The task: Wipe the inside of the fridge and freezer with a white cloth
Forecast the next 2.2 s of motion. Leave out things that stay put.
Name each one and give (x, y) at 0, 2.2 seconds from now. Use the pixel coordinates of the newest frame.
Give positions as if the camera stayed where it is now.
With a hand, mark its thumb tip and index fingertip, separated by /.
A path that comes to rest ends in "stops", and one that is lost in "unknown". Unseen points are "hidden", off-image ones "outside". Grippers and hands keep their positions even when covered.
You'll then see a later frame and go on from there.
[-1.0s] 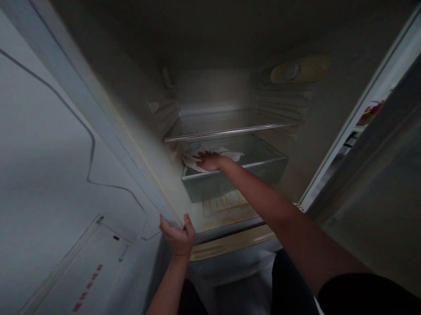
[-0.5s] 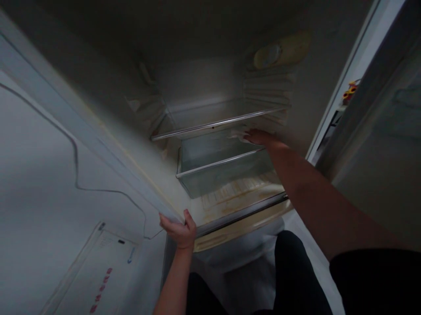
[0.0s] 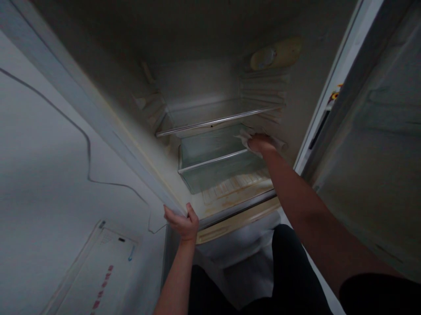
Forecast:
white cloth: (255, 143) (202, 187)
right hand: (247, 140)/(252, 141) (186, 201)/(184, 191)

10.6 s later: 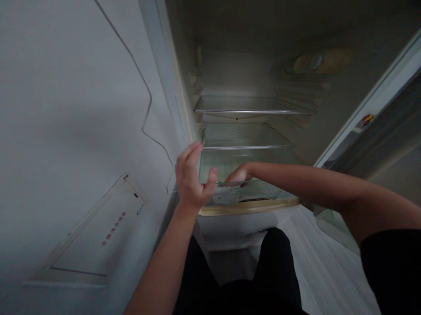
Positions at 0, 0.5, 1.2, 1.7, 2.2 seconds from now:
white cloth: (230, 188) (253, 184) (282, 178) (279, 179) (276, 180)
left hand: (214, 166)/(201, 143) (236, 187)/(223, 179) (235, 186)/(223, 174) stops

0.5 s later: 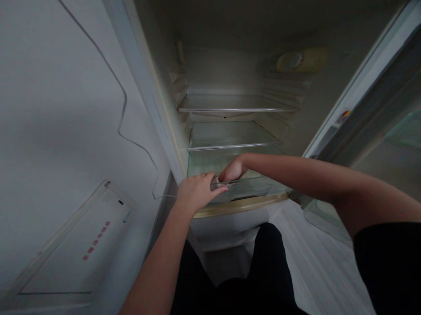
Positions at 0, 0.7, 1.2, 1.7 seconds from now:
white cloth: (244, 183) (271, 175) (269, 176) (266, 177)

